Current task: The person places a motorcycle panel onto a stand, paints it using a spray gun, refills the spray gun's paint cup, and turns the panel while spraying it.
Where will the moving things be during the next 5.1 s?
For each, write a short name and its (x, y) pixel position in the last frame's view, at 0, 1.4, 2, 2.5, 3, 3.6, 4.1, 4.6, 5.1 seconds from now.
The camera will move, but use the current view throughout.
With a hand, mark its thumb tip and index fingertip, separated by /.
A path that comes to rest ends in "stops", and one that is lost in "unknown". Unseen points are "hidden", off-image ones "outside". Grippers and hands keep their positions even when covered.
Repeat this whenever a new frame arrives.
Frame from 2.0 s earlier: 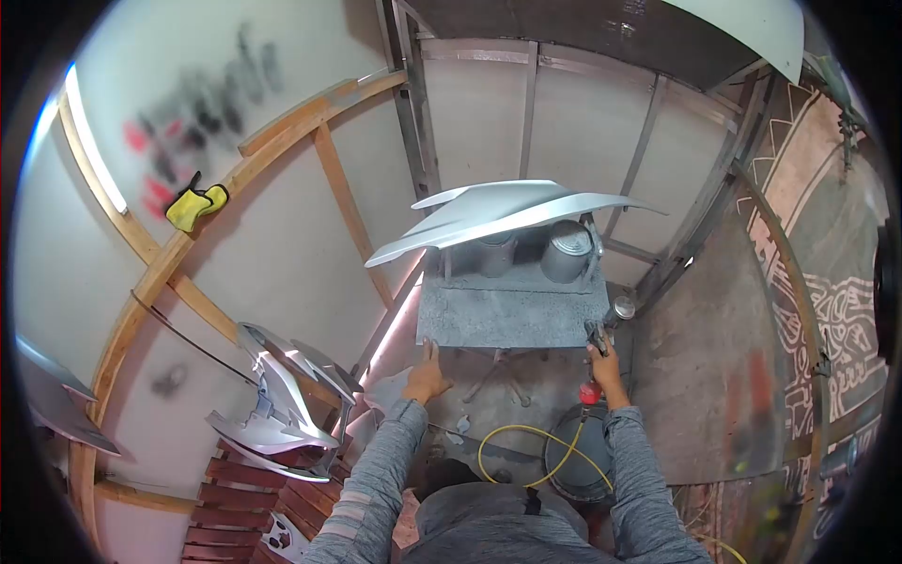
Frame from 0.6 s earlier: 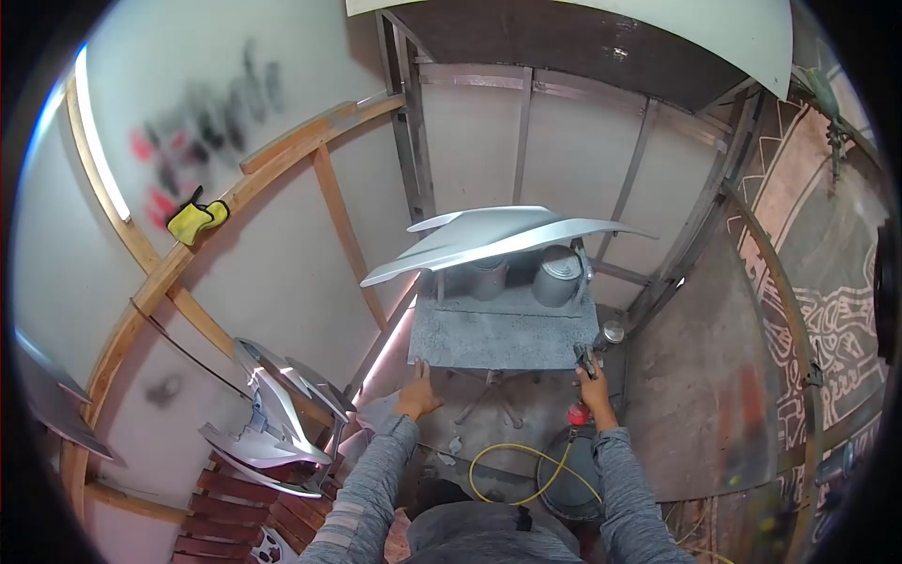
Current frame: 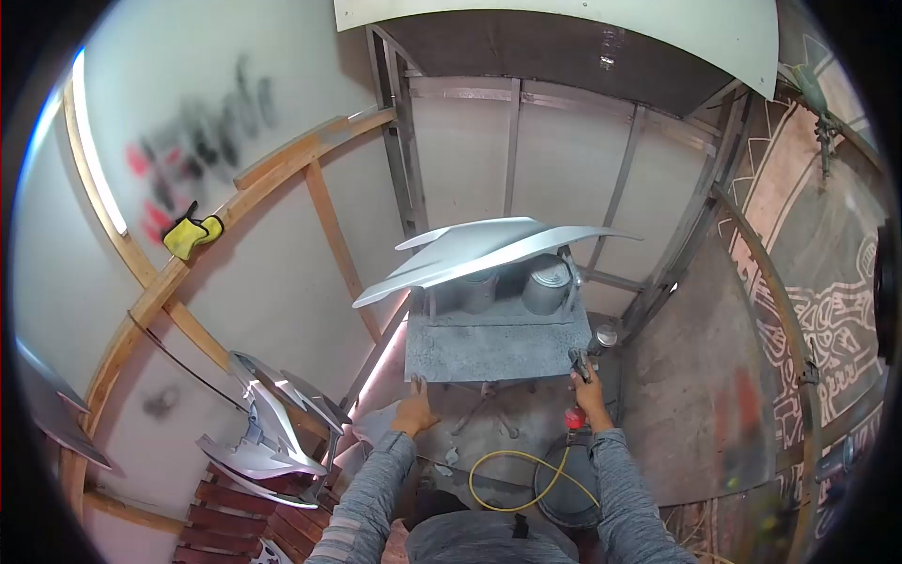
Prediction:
spray gun with metal cup and yellow hose: (584, 365) (535, 400) (574, 415) (581, 408) (565, 399) (563, 393) (582, 387) stops
long silver motorcycle panel: (483, 248) (516, 243) (527, 256) (520, 271) (496, 273) (496, 261) stops
left hand: (438, 420)/(420, 377) (485, 418)/(488, 383) (467, 415)/(469, 384) (446, 417)/(441, 380) (454, 421)/(449, 385) (450, 417)/(450, 385) (423, 394)/(418, 359) stops
right hand: (573, 374)/(584, 357) (525, 413)/(534, 390) (563, 425)/(576, 405) (567, 418)/(580, 398) (554, 409)/(567, 386) (553, 403)/(566, 379) (568, 394)/(584, 373) stops

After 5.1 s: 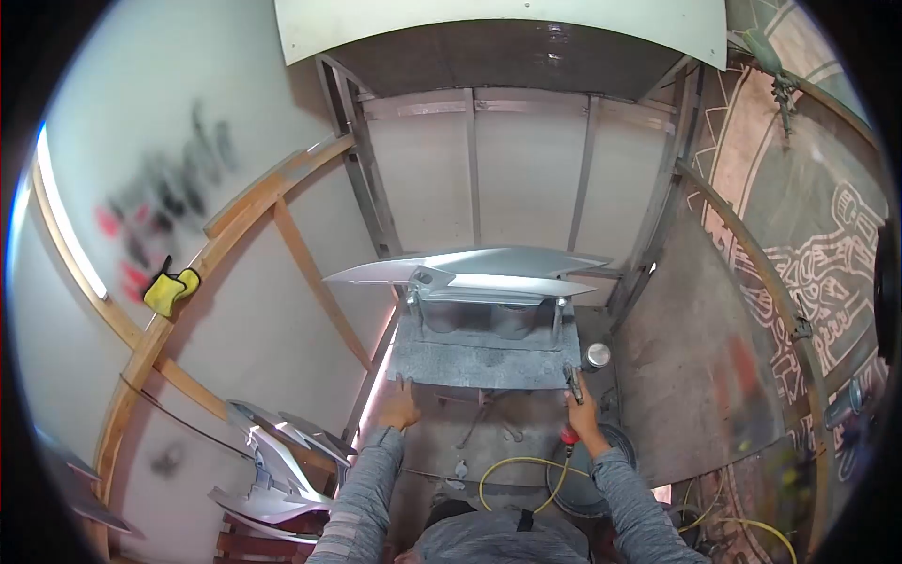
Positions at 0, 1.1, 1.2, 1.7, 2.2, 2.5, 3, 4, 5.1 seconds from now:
spray gun with metal cup and yellow hose: (578, 382) (589, 362) (588, 365) (581, 379) (569, 391) (560, 399) (547, 408) (573, 386) (588, 363)
gray rotating paint stand: (486, 348) (490, 348) (490, 349) (487, 348) (477, 348) (472, 348) (468, 347) (475, 348) (493, 348)
left hand: (420, 411)/(407, 379) (436, 430)/(423, 393) (431, 427)/(421, 388) (423, 416)/(411, 381) (409, 405)/(402, 371) (401, 397)/(398, 364) (393, 388)/(393, 354) (407, 410)/(402, 373) (439, 426)/(423, 390)
right hand: (567, 393)/(580, 370) (579, 372)/(587, 351) (579, 374)/(588, 353) (571, 390)/(581, 369) (558, 401)/(571, 379) (546, 410)/(562, 389) (537, 417)/(552, 399) (562, 398)/(574, 377) (579, 374)/(587, 354)

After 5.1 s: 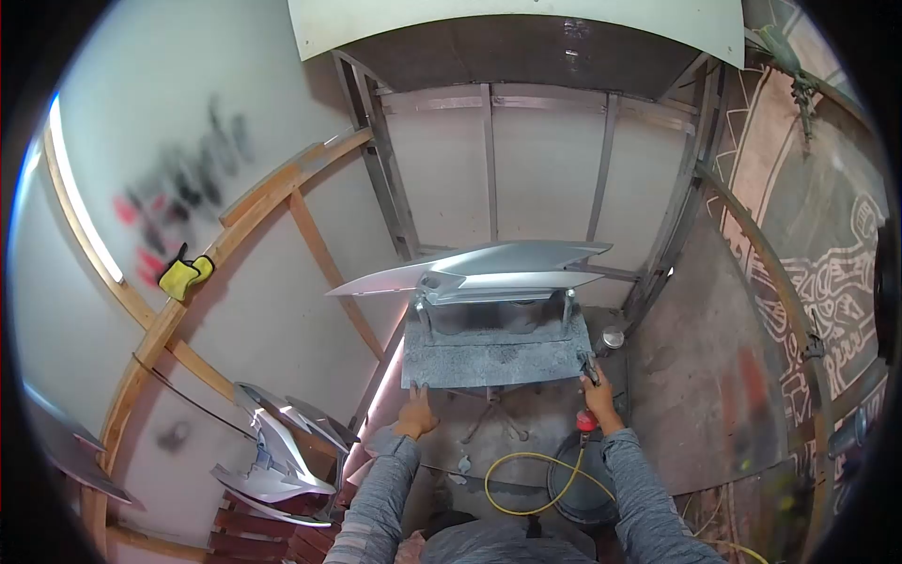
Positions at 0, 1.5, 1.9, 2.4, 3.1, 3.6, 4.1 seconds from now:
spray gun with metal cup and yellow hose: (592, 367) (558, 403) (552, 410) (557, 405) (578, 386) (589, 375) (600, 373)
gray rotating paint stand: (496, 345) (477, 345) (474, 345) (474, 344) (482, 346) (490, 345) (495, 346)
left hand: (436, 419)/(423, 383) (403, 386)/(399, 353) (398, 381)/(397, 349) (399, 383)/(399, 352) (415, 394)/(409, 372) (425, 407)/(416, 381) (439, 424)/(428, 390)
right hand: (582, 378)/(591, 358) (544, 413)/(560, 393) (536, 419)/(553, 403) (542, 414)/(560, 395) (565, 396)/(578, 376) (577, 386)/(588, 365) (587, 378)/(598, 361)

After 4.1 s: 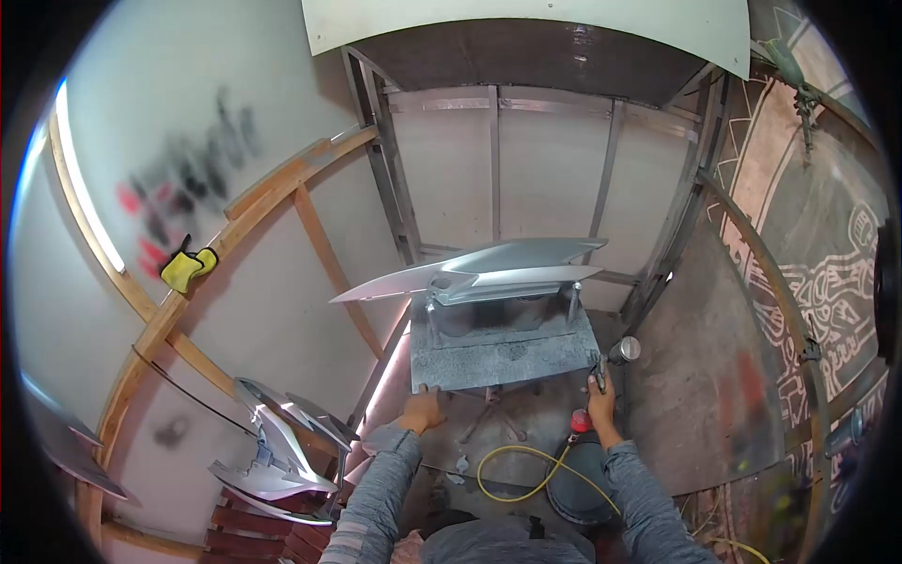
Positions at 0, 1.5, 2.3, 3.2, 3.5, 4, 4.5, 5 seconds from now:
spray gun with metal cup and yellow hose: (603, 372) (593, 410) (586, 410) (602, 419) (593, 416) (589, 415) stops
long silver motorcycle panel: (486, 269) (506, 254) (475, 287) (495, 272) (483, 274) (498, 285) (509, 263) (477, 258)
left hand: (444, 421)/(434, 387) (505, 434)/(501, 412) (482, 440)/(473, 413) (478, 455)/(471, 427) (466, 455)/(460, 428) (461, 449)/(454, 428) (462, 449)/(457, 427) (455, 446)/(450, 423)
right hand: (591, 378)/(601, 361) (581, 419)/(586, 404) (572, 421)/(579, 404) (590, 426)/(598, 411) (582, 425)/(589, 412) (577, 426)/(584, 412) stops

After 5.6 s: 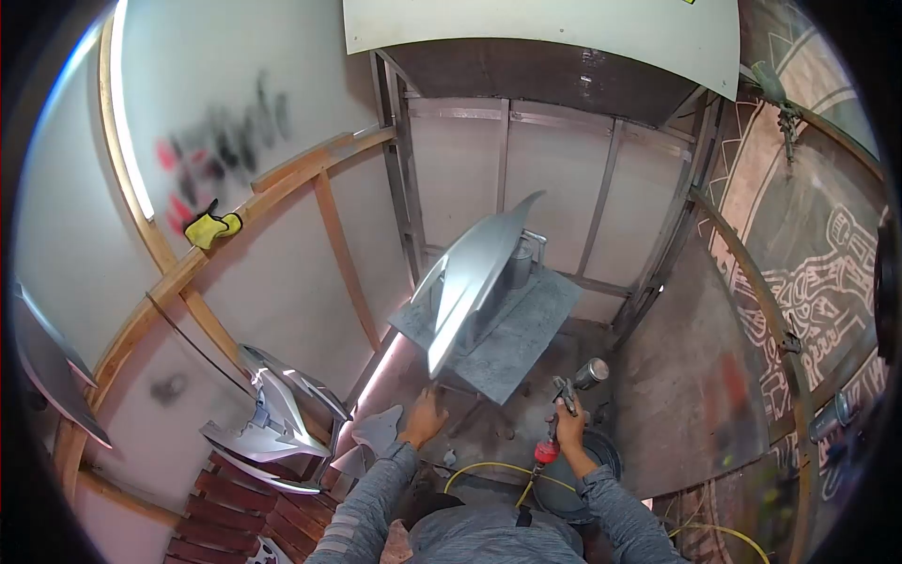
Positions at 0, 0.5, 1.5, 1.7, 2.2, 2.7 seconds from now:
spray gun with metal cup and yellow hose: (569, 393) (569, 403) (548, 382) (544, 382) (565, 393) (578, 398)
long silver motorcycle panel: (474, 266) (506, 273) (474, 261) (474, 265) (508, 260) (512, 247)
left hand: (448, 411)/(437, 383) (452, 395)/(429, 369) (451, 394)/(444, 362) (466, 403)/(463, 373) (445, 388)/(440, 362) (483, 418)/(488, 388)
right hand: (559, 400)/(564, 389) (559, 408)/(565, 399) (537, 389)/(546, 378) (535, 388)/(544, 376) (555, 398)/(563, 386) (567, 404)/(573, 395)

